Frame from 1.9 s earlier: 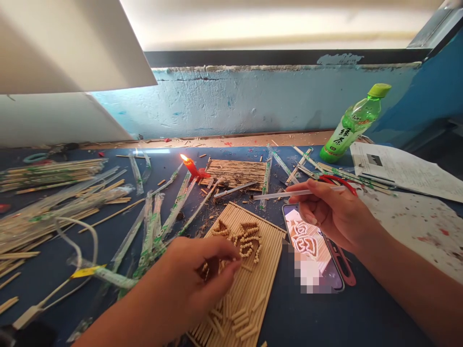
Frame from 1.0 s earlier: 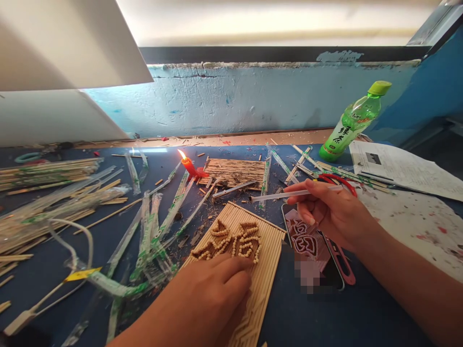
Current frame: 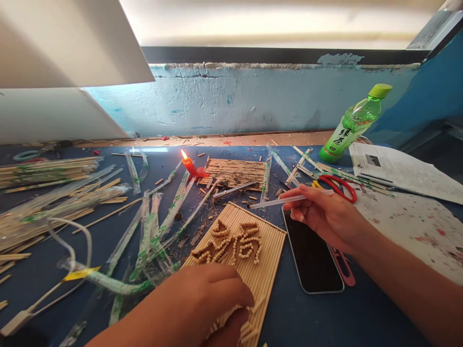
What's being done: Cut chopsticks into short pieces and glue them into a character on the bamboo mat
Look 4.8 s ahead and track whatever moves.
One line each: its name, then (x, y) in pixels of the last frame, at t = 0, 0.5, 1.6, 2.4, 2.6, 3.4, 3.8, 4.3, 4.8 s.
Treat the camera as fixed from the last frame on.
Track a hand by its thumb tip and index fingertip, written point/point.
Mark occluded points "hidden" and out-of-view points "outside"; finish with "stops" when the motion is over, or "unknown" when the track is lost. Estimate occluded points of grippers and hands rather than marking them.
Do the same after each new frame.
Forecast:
translucent hot glue stick: (291, 200) (293, 198) (257, 156) (207, 153) stops
short chopstick piece: (250, 309) hidden hidden (223, 223) (223, 220) (218, 215) (220, 216) (218, 218) (216, 217)
left hand: (240, 305)/(246, 330) (243, 277)/(262, 284) (225, 227)/(223, 225) (224, 226)/(223, 224) (222, 222)/(221, 222) (219, 218)/(217, 216) (219, 217)/(216, 217) (219, 219)/(218, 218) (217, 215)/(216, 217)
right hand: (300, 185)/(285, 197) (303, 184)/(287, 195) (251, 156)/(237, 153) (204, 155)/(198, 153) (205, 154)/(198, 152) (205, 154)/(198, 152) (203, 152)/(198, 152) (203, 151)/(198, 151) (203, 146)/(199, 153)

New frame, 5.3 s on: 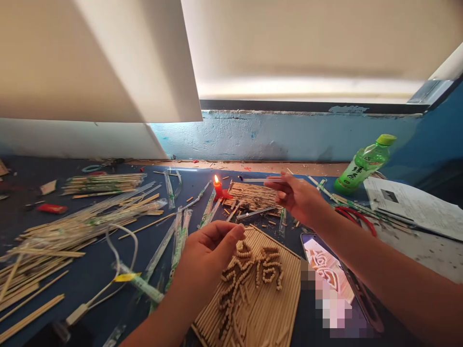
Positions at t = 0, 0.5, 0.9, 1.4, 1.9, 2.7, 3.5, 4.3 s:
translucent hot glue stick: (269, 180) (288, 219) (288, 221) (289, 216) (287, 222) (318, 187) (314, 191) (314, 193)
left hand: (244, 229)/(242, 237) (240, 224)/(235, 228) (244, 225)/(238, 230) (241, 224)/(237, 231) (246, 226)/(243, 233) (266, 286)/(280, 291) (276, 292)/(284, 299) (276, 296)/(284, 300)
right hand: (280, 172)/(271, 181) (306, 205)/(292, 216) (304, 208)/(289, 218) (308, 204)/(293, 213) (304, 208)/(290, 217) (338, 185)/(331, 188) (334, 187)/(323, 190) (332, 187)/(324, 193)

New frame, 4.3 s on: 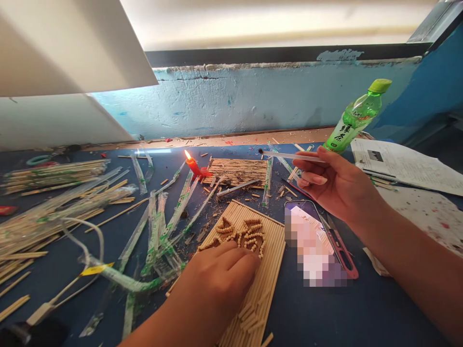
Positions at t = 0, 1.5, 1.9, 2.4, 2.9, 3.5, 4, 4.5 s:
translucent hot glue stick: (294, 157) (293, 159) (292, 159) (292, 159) (290, 161) (286, 165) (240, 157) (209, 153)
left hand: (254, 267)/(263, 269) (255, 261)/(257, 270) (255, 261)/(258, 270) (261, 288)/(256, 300) (258, 297)/(260, 312) (256, 297)/(253, 314) (261, 299)/(274, 307) (247, 277)/(260, 280)
right hand: (315, 148)/(305, 156) (314, 149)/(305, 155) (314, 148)/(304, 156) (314, 148)/(305, 157) (312, 150)/(304, 159) (307, 155)/(302, 163) (243, 153)/(235, 156) (209, 152)/(205, 156)

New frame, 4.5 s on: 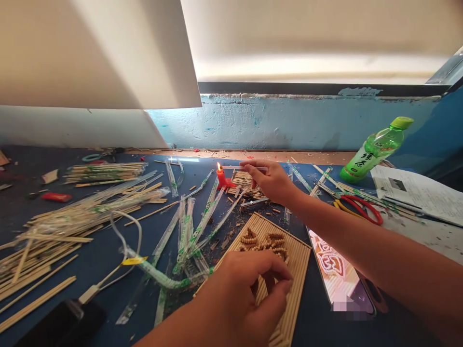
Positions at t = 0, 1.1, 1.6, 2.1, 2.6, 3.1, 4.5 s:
translucent hot glue stick: (244, 168) (243, 169) (242, 168) (242, 168) (242, 168) (257, 168) (292, 215)
short chopstick piece: hidden (268, 240) (268, 240) (269, 239) (270, 241) hidden (252, 212)
left hand: (281, 285)/(295, 289) (270, 235)/(268, 236) (270, 237)/(269, 239) (272, 238)/(269, 241) (271, 239)/(270, 241) (266, 233)/(262, 234) (249, 212)/(242, 214)
right hand: (244, 167)/(239, 169) (244, 168)/(238, 169) (244, 167)/(239, 168) (243, 166)/(238, 168) (242, 166)/(237, 168) (267, 158)/(256, 167) (316, 205)/(298, 211)

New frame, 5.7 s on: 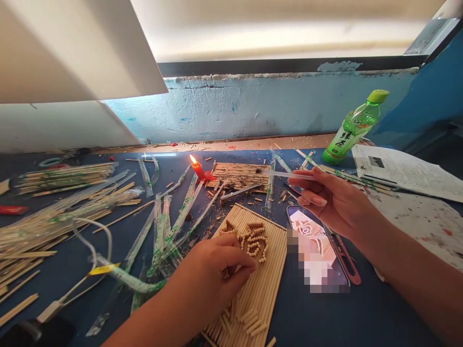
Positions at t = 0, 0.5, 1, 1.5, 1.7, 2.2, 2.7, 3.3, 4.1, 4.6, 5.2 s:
left hand: (249, 266)/(258, 275) (251, 263)/(261, 270) (253, 263)/(260, 269) (252, 263)/(261, 268) (254, 261)/(260, 267) (252, 262)/(256, 267) (252, 263)/(256, 268) (253, 263)/(259, 268) (248, 265)/(257, 269) (252, 327)/outside (246, 312)/(252, 334)

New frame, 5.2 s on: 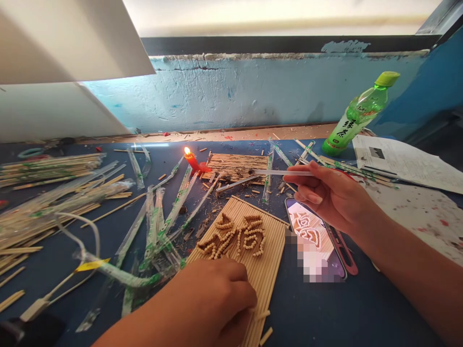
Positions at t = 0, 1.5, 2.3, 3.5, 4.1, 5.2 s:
translucent hot glue stick: (288, 173) (285, 176) (286, 177) (221, 143) (204, 149) (202, 149)
short chopstick piece: hidden (250, 256) (255, 240) hidden (176, 177) (202, 200)
left hand: (242, 305)/(248, 327) (255, 261)/(252, 249) (250, 252)/(264, 250) (220, 208)/(219, 204) (179, 185)/(182, 180) (207, 203)/(207, 196)
right hand: (308, 163)/(295, 169) (307, 165)/(293, 172) (306, 165)/(292, 174) (223, 141)/(217, 144) (206, 152)/(200, 150) (210, 156)/(198, 156)

